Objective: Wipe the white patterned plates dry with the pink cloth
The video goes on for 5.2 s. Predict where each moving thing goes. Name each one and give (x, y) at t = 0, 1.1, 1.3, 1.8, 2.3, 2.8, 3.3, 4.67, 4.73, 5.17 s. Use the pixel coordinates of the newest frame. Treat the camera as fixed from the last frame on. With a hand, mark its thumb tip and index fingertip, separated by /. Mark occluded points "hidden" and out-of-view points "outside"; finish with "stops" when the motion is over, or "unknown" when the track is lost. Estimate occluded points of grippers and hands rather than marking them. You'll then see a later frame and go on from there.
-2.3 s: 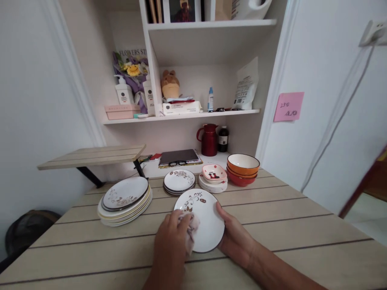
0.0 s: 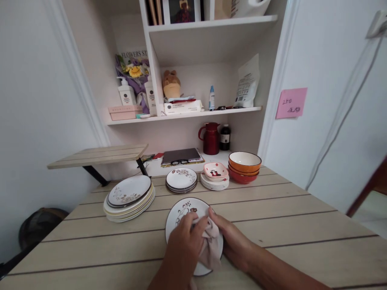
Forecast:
white plate with brown floral pattern: (193, 234) (202, 225) (200, 230) (193, 220) (200, 226) (201, 228) (199, 225) (199, 230) stops
pink cloth: (209, 242) (200, 237) (200, 241) (197, 236) (207, 223) (201, 233) (195, 246) (200, 245) (198, 249) (206, 228)
left hand: (196, 232)/(206, 218) (171, 206)/(180, 195) (189, 223)/(193, 212) (184, 216)/(190, 209) (190, 218)/(196, 212) (190, 219)/(196, 212) (186, 216)/(194, 212) (187, 217)/(197, 213) (188, 217)/(197, 214) (189, 218)/(196, 209)
right hand: (209, 209)/(195, 218) (215, 200)/(197, 208) (213, 203)/(196, 212) (217, 207)/(216, 186) (207, 221)/(197, 214) (209, 230)/(194, 202) (207, 239)/(188, 228) (209, 241)/(190, 236) (206, 242)/(187, 240) (215, 219)/(200, 214)

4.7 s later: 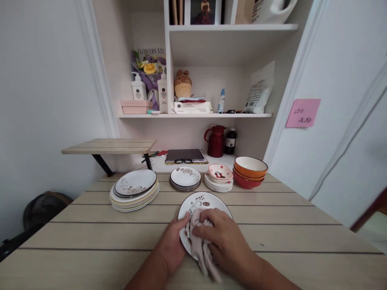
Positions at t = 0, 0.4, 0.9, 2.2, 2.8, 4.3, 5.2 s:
white plate with brown floral pattern: (205, 226) (205, 227) (192, 211) (218, 216) (204, 210) (206, 222) (198, 215)
pink cloth: (202, 244) (211, 224) (235, 218) (255, 246) (245, 224) (212, 203) (194, 232)
left hand: (193, 213)/(202, 211) (194, 214)/(201, 206) (181, 207)/(187, 204) (188, 219)/(202, 202) (204, 226)/(205, 209) (199, 218)/(203, 211) (192, 210)/(200, 206)
right hand: (210, 238)/(192, 234) (220, 217)/(206, 211) (228, 202)/(218, 204) (225, 205)/(221, 196) (238, 187)/(229, 192) (221, 204)/(210, 196) (200, 235)/(189, 239)

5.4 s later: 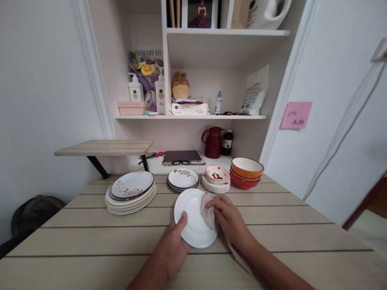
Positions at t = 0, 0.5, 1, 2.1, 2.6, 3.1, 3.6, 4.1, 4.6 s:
white plate with brown floral pattern: (197, 218) (198, 219) (201, 222) (204, 224) (192, 214) (194, 215) (197, 217) (201, 221) (204, 224)
pink cloth: (209, 212) (209, 210) (212, 209) (211, 196) (213, 217) (215, 214) (209, 206) (208, 203) (220, 212)
left hand: (189, 212)/(195, 206) (191, 213)/(195, 207) (193, 215)/(197, 209) (196, 220)/(200, 212) (185, 211)/(190, 204) (183, 210)/(189, 204) (185, 210)/(193, 205) (188, 214)/(197, 209) (192, 218)/(199, 213)
right hand: (216, 213)/(206, 212) (215, 211)/(204, 207) (216, 209)/(205, 205) (208, 209)/(199, 198) (217, 216)/(211, 213) (218, 212)/(211, 208) (214, 210)/(204, 201) (212, 208)/(202, 196) unknown

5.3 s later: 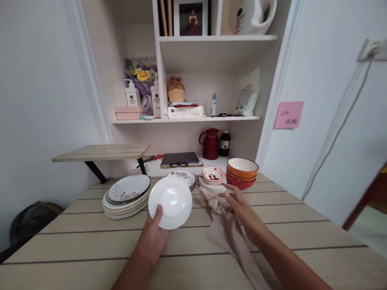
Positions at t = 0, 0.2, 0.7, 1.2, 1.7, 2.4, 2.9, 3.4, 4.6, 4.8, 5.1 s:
white plate with brown floral pattern: (170, 203) (157, 200) (158, 200) (176, 203) (200, 214) (201, 225) (211, 203) (226, 201) (235, 203) stops
pink cloth: (225, 226) (234, 217) (178, 235) (178, 235) (178, 235) (178, 235) (178, 235) (204, 269) outside outside outside
left hand: (163, 206)/(162, 196) (150, 203)/(149, 195) (151, 204)/(151, 194) (161, 207)/(168, 195) (196, 232)/(200, 217) (196, 241)/(210, 230) (175, 251)/(179, 214) (185, 272)/(187, 275) unknown
right hand: (226, 191)/(223, 186) (236, 189)/(235, 183) (218, 201)/(211, 199) (213, 208)/(199, 195) (210, 204)/(197, 207) (209, 218)/(200, 211) (217, 203)/(213, 194) (232, 207)/(227, 198) (240, 208)/(236, 198) stops

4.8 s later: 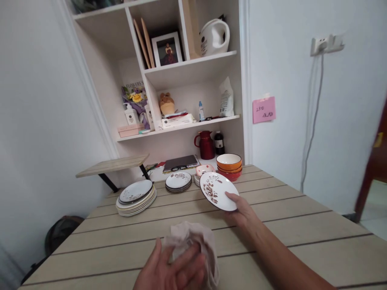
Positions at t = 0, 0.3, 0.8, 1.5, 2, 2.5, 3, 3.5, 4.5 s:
white plate with brown floral pattern: (220, 192) (218, 192) (211, 199) (209, 204) (192, 205) (197, 197) (197, 197) (188, 200) (181, 200)
pink cloth: (197, 246) (195, 251) (193, 250) (175, 235) (182, 208) (190, 203) (192, 204) (183, 203) (164, 201)
left hand: (167, 233)/(181, 244) (167, 254)/(165, 252) (178, 270)/(183, 253) (170, 247)/(174, 236) (190, 225)/(192, 212) (195, 225)/(186, 198) (192, 223)/(196, 211) unknown
right hand: (223, 194)/(223, 187) (222, 196)/(222, 188) (217, 202)/(216, 193) (215, 206)/(217, 197) (197, 203)/(197, 195) (205, 197)/(201, 189) (205, 197)/(203, 185) (196, 199)/(197, 184) (187, 200)/(186, 189)

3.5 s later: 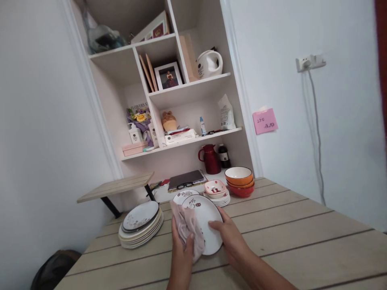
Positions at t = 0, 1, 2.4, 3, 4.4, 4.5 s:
white plate with brown floral pattern: (201, 225) (194, 224) (202, 230) (203, 231) (192, 231) (192, 234)
pink cloth: (196, 228) (174, 227) (184, 223) (187, 219) (185, 262) (183, 264)
right hand: (210, 223)/(209, 204) (202, 224)/(198, 211) (210, 212)/(212, 207) (207, 217)/(206, 211) (199, 223)/(197, 211) (201, 223)/(196, 212)

